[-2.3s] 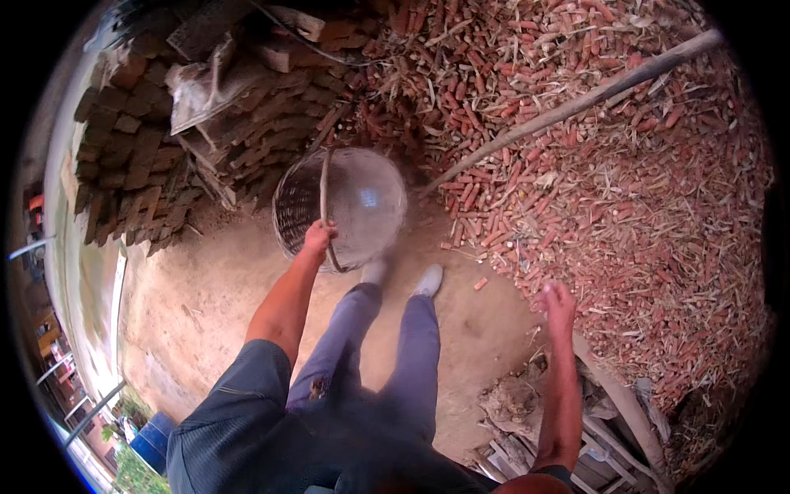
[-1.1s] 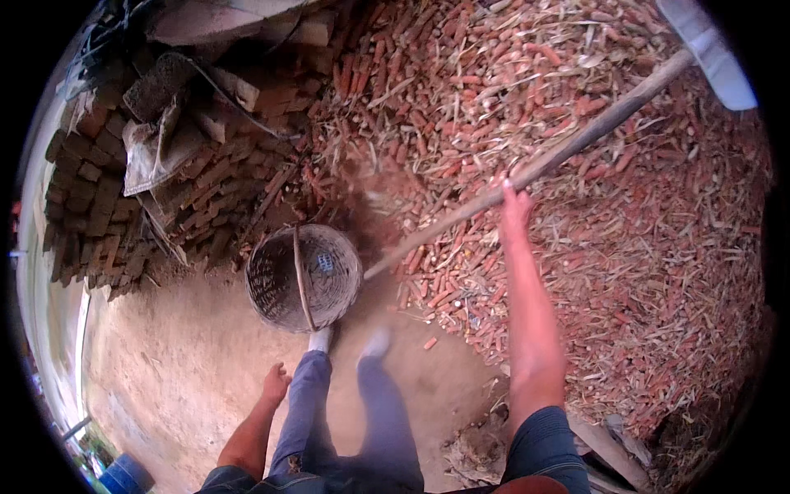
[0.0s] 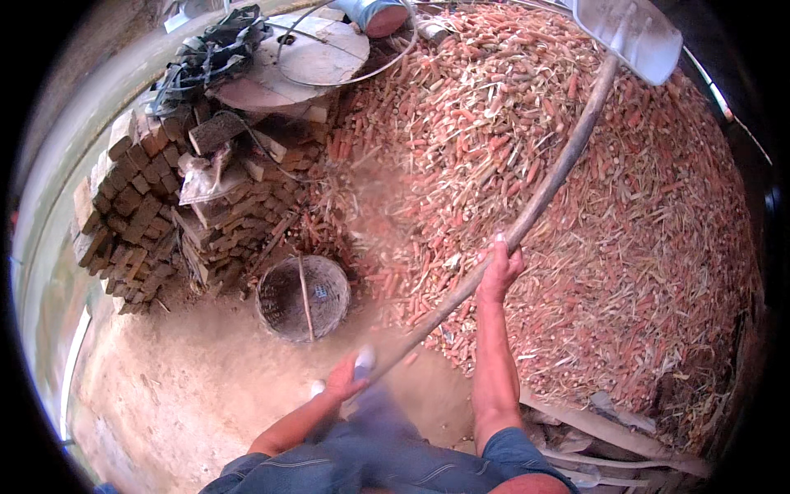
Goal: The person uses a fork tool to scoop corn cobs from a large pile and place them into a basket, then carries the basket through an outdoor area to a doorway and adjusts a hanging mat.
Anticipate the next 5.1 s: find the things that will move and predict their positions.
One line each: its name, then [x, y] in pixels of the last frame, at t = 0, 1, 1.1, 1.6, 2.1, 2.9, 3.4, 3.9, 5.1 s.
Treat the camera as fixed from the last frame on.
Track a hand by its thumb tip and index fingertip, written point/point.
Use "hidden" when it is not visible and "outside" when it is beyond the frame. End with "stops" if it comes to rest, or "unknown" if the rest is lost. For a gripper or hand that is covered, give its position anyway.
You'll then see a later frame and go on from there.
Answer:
white scoop shovel with long wooden handle: [518, 230] [403, 414] [379, 427] [287, 465] [252, 479] [283, 457] [299, 459] [306, 460] [347, 450]
left hand: [368, 381]/[357, 353] [255, 491]/[253, 485] outside outside unknown
right hand: [503, 238]/[501, 241] [394, 405]/[397, 407] [377, 414]/[379, 416] [279, 459]/[280, 458] [239, 478]/[240, 480] [284, 439]/[284, 441] [301, 440]/[303, 441] [309, 439]/[310, 441] [360, 418]/[361, 422]

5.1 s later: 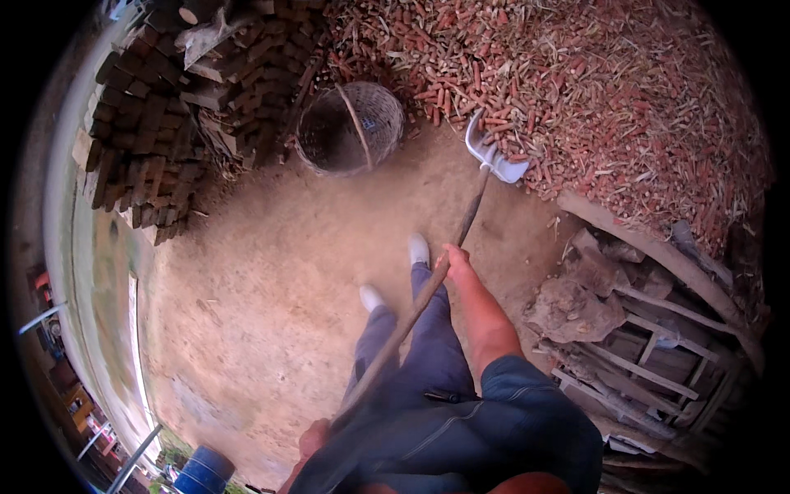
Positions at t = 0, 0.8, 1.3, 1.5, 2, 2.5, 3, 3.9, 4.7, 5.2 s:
white scoop shovel with long wooden handle: [439, 274] [446, 262] [439, 275] [430, 284] [398, 315] [386, 329] [399, 338] [404, 318] [417, 309] [422, 287]
left hand: [333, 430]/[325, 428] [333, 419]/[329, 415] [327, 423]/[321, 418] [325, 429]/[318, 427] [362, 470]/[356, 470] [397, 488]/[395, 489] [368, 484]/[362, 483] [371, 487]/[360, 484] [375, 487]/[365, 481] [376, 438]/[372, 435]
right hand: [443, 242]/[444, 248] [453, 233]/[455, 239] [447, 244]/[450, 250] [437, 251]/[440, 257] [393, 298]/[400, 299] [384, 315]/[394, 310] [394, 314]/[401, 312] [405, 283]/[408, 287] [417, 273]/[421, 276] [424, 239]/[427, 242]

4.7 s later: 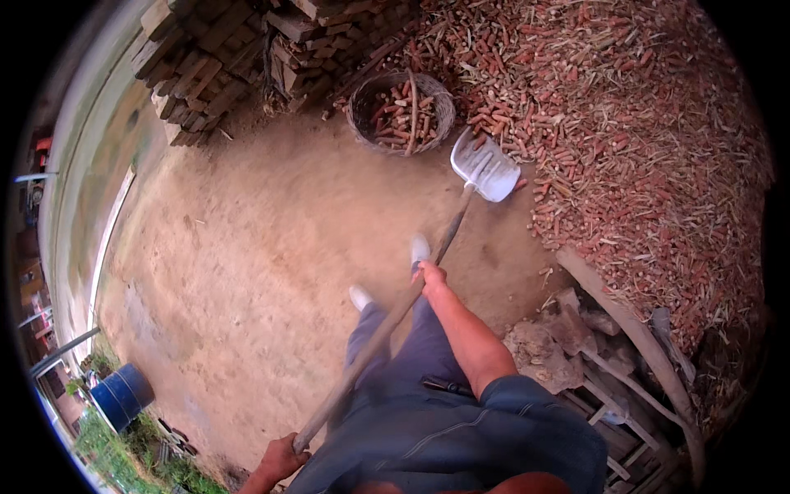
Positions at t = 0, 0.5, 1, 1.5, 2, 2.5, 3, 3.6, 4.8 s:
white scoop shovel with long wooden handle: [413, 290] [425, 272] [439, 259] [437, 247] [439, 256] [421, 266] [394, 288] [373, 301] [362, 311]
left hand: [310, 455]/[301, 446] [327, 404]/[323, 400] [338, 393]/[336, 382] [333, 381]/[329, 368] [331, 372]/[331, 364] [306, 394]/[299, 385] [321, 448]/[316, 444] [347, 472]/[350, 470] [200, 403]/[200, 395]
right hand: [420, 262]/[422, 265] [438, 233]/[440, 237] [452, 227]/[454, 230] [451, 216]/[452, 219] [457, 220]/[459, 225] [428, 243]/[431, 248] [382, 289]/[389, 289] [361, 302]/[378, 295] [366, 294]/[365, 295]

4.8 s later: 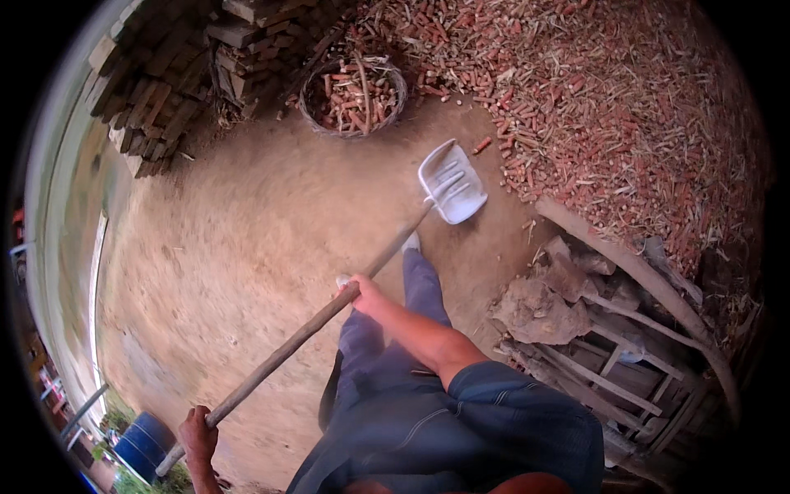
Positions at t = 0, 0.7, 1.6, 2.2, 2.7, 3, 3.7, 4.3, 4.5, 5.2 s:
white scoop shovel with long wooden handle: [349, 293] [421, 263] [439, 262] [412, 268] [410, 248] [438, 233] [437, 231] [428, 244] [420, 247] [317, 282]
left hand: [209, 426]/[206, 417] [299, 375]/[298, 370] [331, 380]/[328, 370] [295, 418]/[290, 409] [296, 415]/[286, 404] [346, 370]/[339, 362] [336, 367]/[333, 357] [325, 380]/[321, 374] [324, 400]/[318, 393] [295, 465]/[288, 458]
right hand: [350, 277]/[350, 279] [448, 221]/[448, 227] [452, 235]/[453, 239] [408, 258]/[409, 262] [412, 225]/[412, 230] [450, 198]/[451, 203] [443, 210]/[445, 214] [434, 222]/[436, 225] [418, 230]/[421, 234] [302, 289]/[305, 289]

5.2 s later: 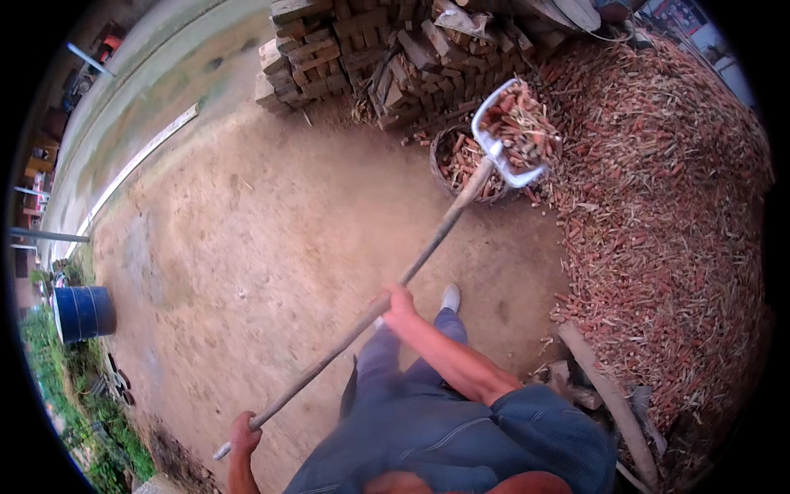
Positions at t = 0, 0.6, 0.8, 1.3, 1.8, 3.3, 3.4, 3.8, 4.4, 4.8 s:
white scoop shovel with long wooden handle: [397, 287] [353, 291] [361, 286] [387, 269] [454, 288] [491, 298] [489, 300] [492, 286] [491, 276] [497, 271]
left hand: [258, 429]/[255, 418] [217, 456]/[212, 446] [209, 462]/[203, 455] [227, 480]/[216, 471] [312, 421]/[309, 410] [399, 423]/[390, 417] [401, 429]/[395, 423] [400, 408]/[396, 400] [387, 392]/[384, 384] [398, 385]/[394, 377]
right hand: [384, 284]/[385, 286] [354, 261]/[355, 273] [361, 256]/[362, 269] [377, 258]/[378, 270] [457, 264]/[458, 268] [490, 276]/[490, 280] [487, 279]/[488, 284] [490, 270]/[492, 272] [490, 260]/[493, 263] [497, 254]/[500, 256]

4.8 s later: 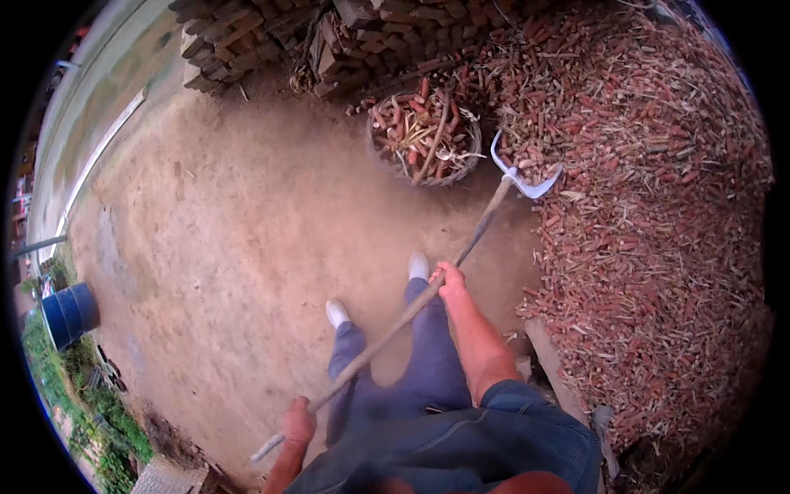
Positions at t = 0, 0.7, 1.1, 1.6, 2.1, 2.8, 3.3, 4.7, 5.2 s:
white scoop shovel with long wooden handle: [431, 291] [430, 291] [421, 300] [396, 333] [397, 363] [416, 377] [429, 378] [426, 387] [431, 380]
left hand: [312, 414]/[308, 405] [309, 408]/[306, 401] [300, 414]/[297, 407] [283, 443]/[278, 437] outside/[309, 491] outside outside outside outside
right hand: [439, 263]/[442, 268] [436, 261]/[438, 265] [428, 270]/[430, 276] [398, 310]/[401, 314] [384, 363]/[389, 362] [407, 375]/[415, 374] [419, 376]/[426, 377] [420, 381]/[428, 377] [423, 371]/[431, 370]

